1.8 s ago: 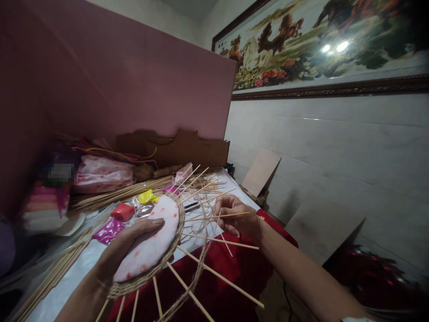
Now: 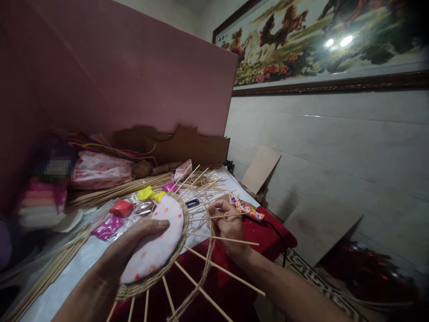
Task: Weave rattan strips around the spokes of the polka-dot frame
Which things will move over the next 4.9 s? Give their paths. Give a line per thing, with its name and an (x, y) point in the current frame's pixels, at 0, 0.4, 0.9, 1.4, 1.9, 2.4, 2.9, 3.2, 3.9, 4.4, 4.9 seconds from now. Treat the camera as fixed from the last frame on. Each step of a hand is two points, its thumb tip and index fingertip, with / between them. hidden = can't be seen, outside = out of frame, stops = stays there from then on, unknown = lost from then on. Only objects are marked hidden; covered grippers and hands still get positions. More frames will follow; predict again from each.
polka-dot frame with wooden spokes: (167, 244) (167, 244) (167, 244) (166, 243) (160, 236) (161, 237) (160, 241) (160, 242) (161, 243) (164, 240) (168, 238)
thin tan rattan weaving strand: (208, 215) (208, 214) (208, 215) (207, 213) (206, 211) (206, 220) (210, 212) (205, 214) (205, 213) (201, 213) (197, 213)
left hand: (171, 224)/(171, 223) (170, 225)/(169, 223) (170, 225)/(171, 223) (168, 226)/(172, 227) (161, 218)/(169, 214) (163, 220)/(170, 217) (164, 222)/(169, 221) (165, 222)/(173, 222) (165, 225)/(174, 218) (164, 224)/(170, 225) (164, 221)/(169, 218)
right hand: (209, 206)/(211, 212) (209, 206)/(211, 211) (209, 206)/(212, 211) (208, 210)/(211, 213) (216, 215)/(216, 209) (213, 226)/(211, 221) (216, 210)/(214, 202) (207, 214)/(207, 212) (206, 213)/(208, 215) (204, 213)/(205, 214) (196, 212)/(201, 213)

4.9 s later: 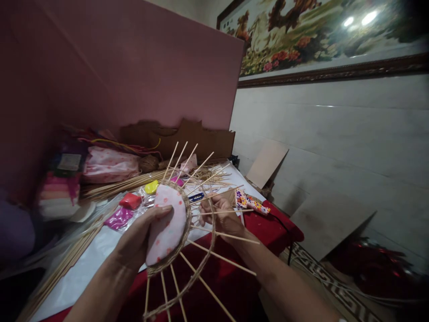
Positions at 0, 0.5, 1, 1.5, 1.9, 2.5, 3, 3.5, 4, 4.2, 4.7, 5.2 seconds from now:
polka-dot frame with wooden spokes: (174, 229) (173, 234) (171, 238) (173, 240) (167, 231) (168, 232) (168, 241) (170, 246) (169, 249) (169, 250) (169, 251) (167, 254)
thin tan rattan weaving strand: (202, 206) (194, 200) (189, 203) (189, 206) (205, 201) (202, 208) (209, 198) (213, 207) (197, 209) (198, 208) (201, 209) (212, 199)
left hand: (171, 213)/(175, 210) (164, 205)/(164, 203) (163, 205)/(167, 204) (163, 207)/(167, 208) (153, 202)/(155, 201) (155, 202)/(158, 200) (161, 207)/(169, 206) (164, 211)/(170, 209) (162, 213)/(164, 211) (162, 214)/(166, 211) (164, 214)/(163, 213) (165, 213)/(169, 210)
right hand: (202, 205)/(206, 205) (187, 197)/(193, 198) (184, 197)/(187, 203) (183, 204)/(177, 206) (217, 179)/(213, 181) (206, 227)/(200, 207) (249, 173)/(241, 175) (244, 189)/(242, 199) (196, 219)/(189, 207) (199, 212)/(199, 213) (204, 215)/(206, 217) (222, 191)/(222, 192)

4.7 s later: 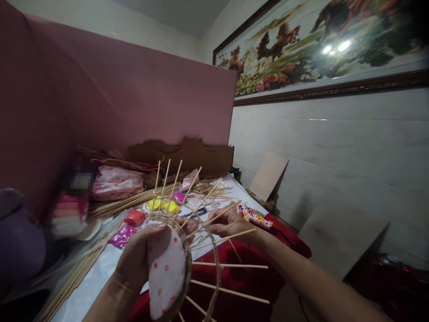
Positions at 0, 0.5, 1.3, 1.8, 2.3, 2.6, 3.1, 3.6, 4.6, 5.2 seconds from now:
thin tan rattan weaving strand: (204, 224) (214, 213) (213, 207) (213, 206) (212, 207) (213, 206) (215, 207) (213, 208) (212, 203) (212, 204)
left hand: (169, 229)/(169, 228) (171, 228)/(174, 224) (174, 230)/(186, 226) (179, 232)/(190, 230) (180, 231)/(191, 231) (180, 230)/(191, 228) (178, 228)/(186, 224) (176, 228)/(185, 223) (171, 226)/(182, 221) (170, 226)/(181, 221)
right hand: (207, 230)/(209, 231) (224, 205)/(223, 206) (224, 181)/(219, 186) (210, 180)/(218, 187) (208, 184)/(216, 187) (211, 183)/(219, 189) (214, 184)/(222, 190) (213, 185)/(220, 191) (216, 175)/(221, 185) (215, 177)/(220, 186)

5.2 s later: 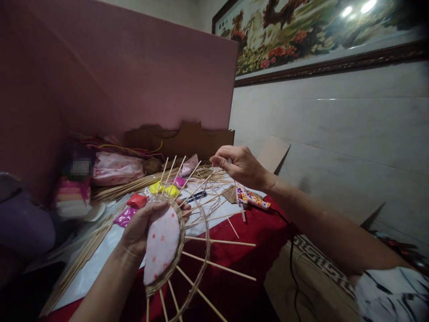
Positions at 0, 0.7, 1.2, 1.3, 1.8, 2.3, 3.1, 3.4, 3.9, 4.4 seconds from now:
left hand: (169, 207)/(179, 202) (167, 205)/(178, 199) (166, 203)/(173, 197) (165, 203)/(172, 197) (165, 203)/(169, 198) (165, 203)/(175, 196) (165, 205)/(174, 199) (164, 205)/(177, 198) (166, 206)/(179, 200) (167, 206)/(179, 201)
right hand: (212, 158)/(217, 168) (209, 155)/(215, 165) (205, 147)/(210, 159) (205, 146)/(210, 158) (204, 146)/(208, 158) (204, 145)/(209, 158) (205, 150)/(210, 161) (207, 152)/(212, 163) (206, 154)/(212, 164) (210, 154)/(214, 166)

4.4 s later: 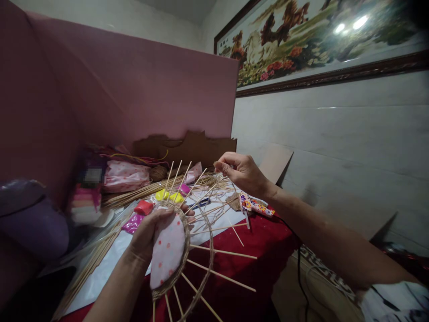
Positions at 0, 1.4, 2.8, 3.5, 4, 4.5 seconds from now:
polka-dot frame with wooden spokes: (175, 248) (172, 248) (150, 252) stops
thin tan rattan weaving strand: (213, 191) (215, 199) (212, 214) stops
left hand: (174, 212)/(186, 207) (177, 212)/(184, 209) (164, 220)/(192, 216) (175, 225)/(198, 217) (176, 225)/(198, 216) (173, 220)/(199, 217)
right hand: (215, 163)/(219, 174) (221, 159)/(214, 173) (219, 202)/(219, 192) (215, 202)/(221, 195) (213, 205)/(214, 205) (217, 208)/(220, 209)

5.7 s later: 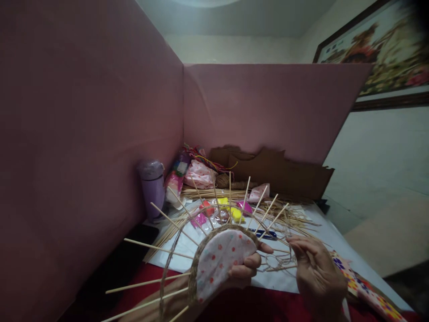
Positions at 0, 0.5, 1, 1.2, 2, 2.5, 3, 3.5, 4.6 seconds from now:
polka-dot frame with wooden spokes: (216, 256) (218, 256) (234, 245) (234, 242) (242, 261) (240, 263) (239, 261) (239, 266) (239, 274)
thin tan rattan weaving strand: (283, 252) (284, 254) (266, 237) (263, 243) (278, 238) (271, 239) (288, 234) (295, 227) (275, 231)
left hand: (242, 234)/(270, 250) (242, 230)/(262, 242) (230, 204)/(228, 214) (224, 201)/(220, 214) (245, 214)/(238, 226) (246, 215)/(236, 225) (245, 214)/(237, 226) (249, 218)/(238, 229) (256, 226)/(245, 237)
right hand: (292, 244)/(292, 245) (304, 247)/(300, 249) (273, 236)/(268, 243) (278, 238)/(264, 244) (285, 234)/(281, 229) (277, 243)/(268, 232) (308, 225)/(305, 222) (312, 201)/(314, 201) (269, 200)/(265, 200)

